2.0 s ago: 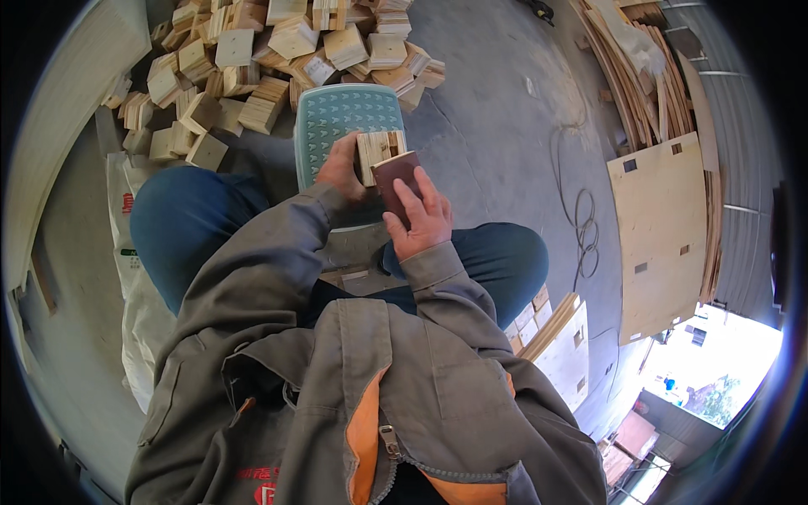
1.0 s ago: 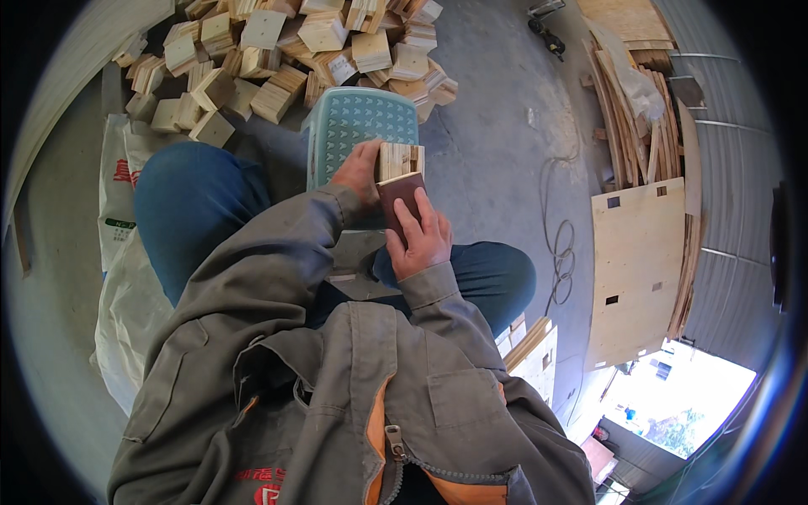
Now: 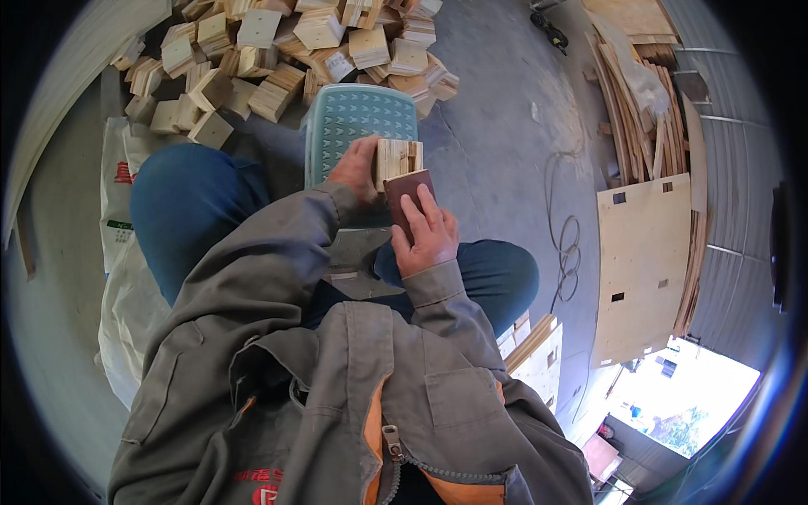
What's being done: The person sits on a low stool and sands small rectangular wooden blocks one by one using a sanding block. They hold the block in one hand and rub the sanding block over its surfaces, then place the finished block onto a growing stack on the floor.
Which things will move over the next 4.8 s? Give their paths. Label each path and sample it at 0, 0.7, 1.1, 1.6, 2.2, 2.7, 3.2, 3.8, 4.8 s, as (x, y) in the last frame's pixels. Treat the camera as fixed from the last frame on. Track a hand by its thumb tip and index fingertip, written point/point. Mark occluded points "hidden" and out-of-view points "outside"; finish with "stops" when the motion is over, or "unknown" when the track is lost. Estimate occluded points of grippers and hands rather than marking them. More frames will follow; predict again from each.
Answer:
reddish-brown sanding block: (410, 201) (421, 146) (427, 202) (424, 118) (427, 219) (427, 161) (452, 162) (437, 199) (381, 189)
layered wooden block with a notch: (399, 162) (396, 165) (402, 163) (397, 164) (406, 171) (399, 171) (407, 174) (394, 153) (371, 146)
left hand: (394, 188)/(381, 138) (386, 190)/(381, 138) (388, 186)/(382, 138) (386, 191)/(382, 139) (389, 195)/(388, 143) (387, 197)/(386, 144) (393, 196)/(391, 147) (394, 188)/(379, 134) (359, 138)/(373, 135)
right hand: (397, 231)/(403, 199) (405, 168)/(416, 138) (410, 228)/(420, 197) (413, 135)/(422, 109) (410, 245)/(421, 214) (413, 184)/(424, 153) (442, 174)/(456, 154) (427, 206)/(447, 189) (366, 205)/(422, 156)

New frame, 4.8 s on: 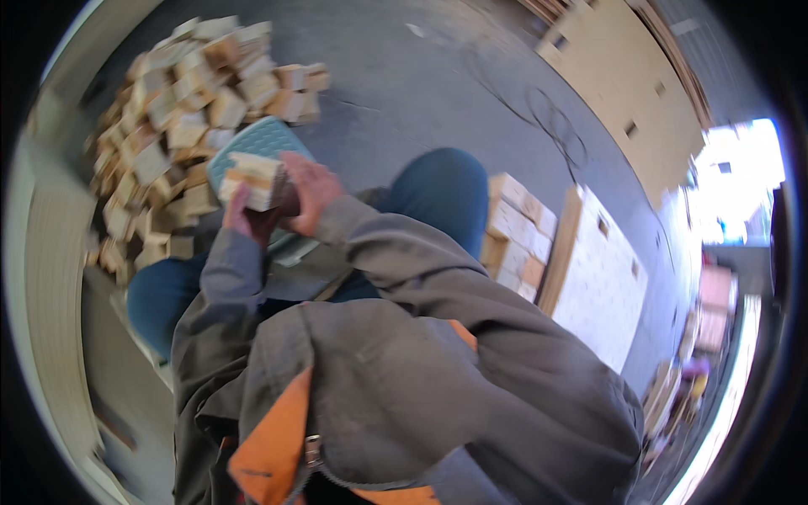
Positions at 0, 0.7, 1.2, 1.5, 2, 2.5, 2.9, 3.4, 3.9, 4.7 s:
reddish-brown sanding block: (285, 202) (301, 207) (290, 203) (286, 203) (282, 203) (274, 203) stops
layered wooden block with a notch: (252, 181) (303, 148) (474, 100) (510, 153) (467, 241) (461, 248) (470, 248) (474, 249) (483, 245) (492, 244)
left hand: (240, 183)/(257, 170) (268, 177)/(280, 159) (274, 196)/(270, 191) (286, 197)/(280, 187) (278, 198)/(273, 189) (271, 197)/(265, 188) stops
right hand: (282, 223)/(286, 156) (300, 178)/(338, 128) (501, 122)/(462, 112) (530, 173)/(499, 163) (473, 245)/(448, 250) (467, 256)/(446, 255) (477, 256)/(461, 253) (437, 240)/(428, 240) (441, 225)/(453, 232) (434, 222)/(449, 227)

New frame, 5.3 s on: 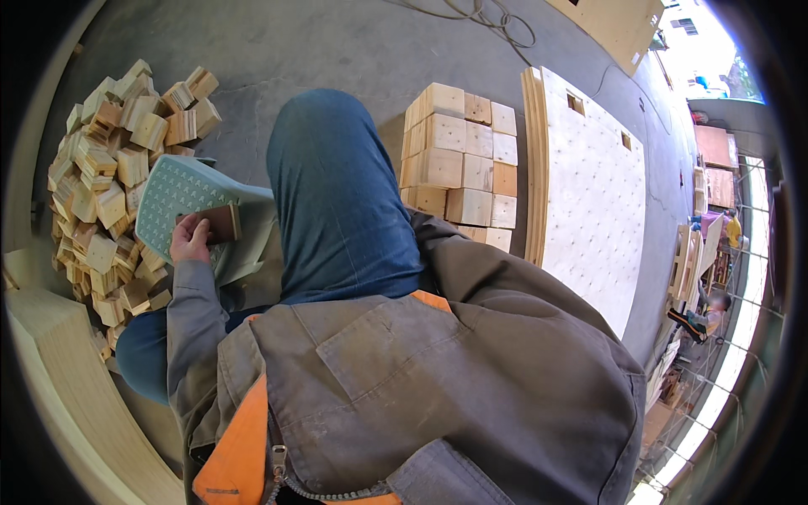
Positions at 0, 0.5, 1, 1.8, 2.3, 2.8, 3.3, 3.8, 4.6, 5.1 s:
reddish-brown sanding block: (210, 225) (203, 235) (213, 223) (219, 216) (211, 221) (215, 218) (220, 213) (220, 215) (216, 216) (207, 194)
layered wooden block: hidden hidden hidden (156, 314) (156, 314) (156, 314) (156, 314) (166, 307) (123, 359) (82, 318)
left hand: (202, 220)/(193, 213) (189, 225)/(186, 221) (164, 215)/(172, 199) (136, 236)/(137, 228) (118, 250)/(116, 237) (106, 363)/(103, 359) (171, 319)/(171, 335) (179, 303)/(176, 317) (142, 359)/(142, 360) (90, 321)/(91, 320)
right hand: (375, 201)/(389, 196) (379, 147)/(392, 147) (218, 77)/(250, 22) (238, 215)/(225, 170) (230, 233)/(198, 199) (233, 233)/(207, 205) (236, 231)/(209, 202) (237, 230)/(207, 206) (228, 235)/(209, 201) (200, 213)/(212, 170)

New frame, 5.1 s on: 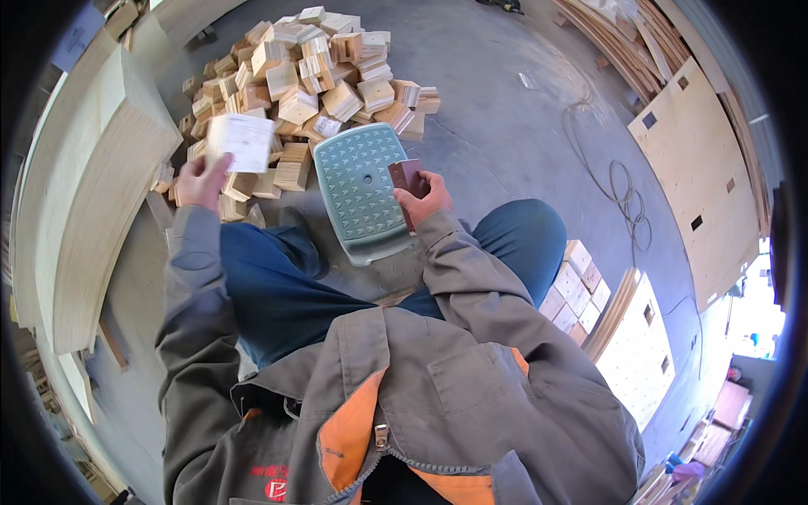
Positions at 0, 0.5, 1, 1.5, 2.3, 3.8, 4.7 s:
reddish-brown sanding block: (408, 186) (420, 208) (414, 217) (410, 213) (419, 196) (374, 174) (375, 173)
layered wooden block: (240, 143) (349, 179) (350, 177) (348, 174) (367, 185) stops
left hand: (224, 153)/(217, 154) (341, 185)/(312, 185) (347, 188)/(316, 185) (345, 186)/(312, 178) (376, 220)/(337, 169) (384, 200)/(356, 169) (386, 200)/(356, 168)
right hand: (395, 193)/(422, 175) (409, 208)/(435, 200) (410, 199)/(426, 209) (405, 195)/(416, 205) (412, 183)/(429, 181) (374, 199)/(368, 169) (373, 196)/(368, 166)

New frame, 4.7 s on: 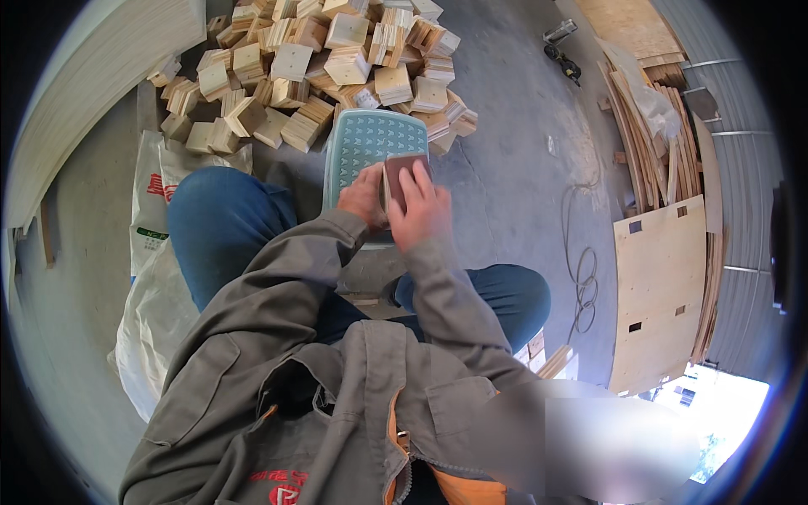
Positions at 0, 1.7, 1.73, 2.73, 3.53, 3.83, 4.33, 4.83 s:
reddish-brown sanding block: (408, 183) (412, 158) (411, 166) (413, 203) (427, 172) (427, 232) (433, 146) (425, 221)
layered wooden block: (389, 192) (391, 191) (389, 193) (402, 183) (401, 192) (406, 191) stops
right hand: (395, 205)/(405, 172) (397, 174)/(406, 145) (397, 186)/(406, 155) (402, 228)/(410, 194) (412, 193)/(423, 162) (415, 256)/(423, 224) (420, 167)/(430, 139) (414, 245)/(421, 213)

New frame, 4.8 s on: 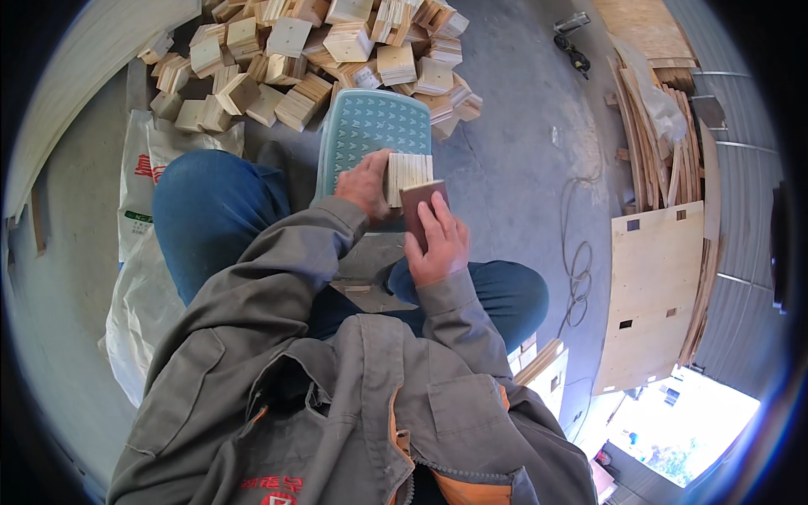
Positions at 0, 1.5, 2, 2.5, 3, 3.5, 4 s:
reddish-brown sanding block: (425, 211) (417, 186) (411, 170) (415, 213) (414, 144) (412, 214) (410, 141)
layered wooden block: (409, 175) (405, 170) (391, 180) (410, 172) (394, 179) (410, 173) (392, 186)
right hand: (412, 235)/(422, 202) (398, 209)/(408, 176) (400, 194)/(408, 161) (403, 239)/(410, 205) (403, 168)/(411, 136) (401, 242)/(406, 209) (399, 167)/(407, 134)

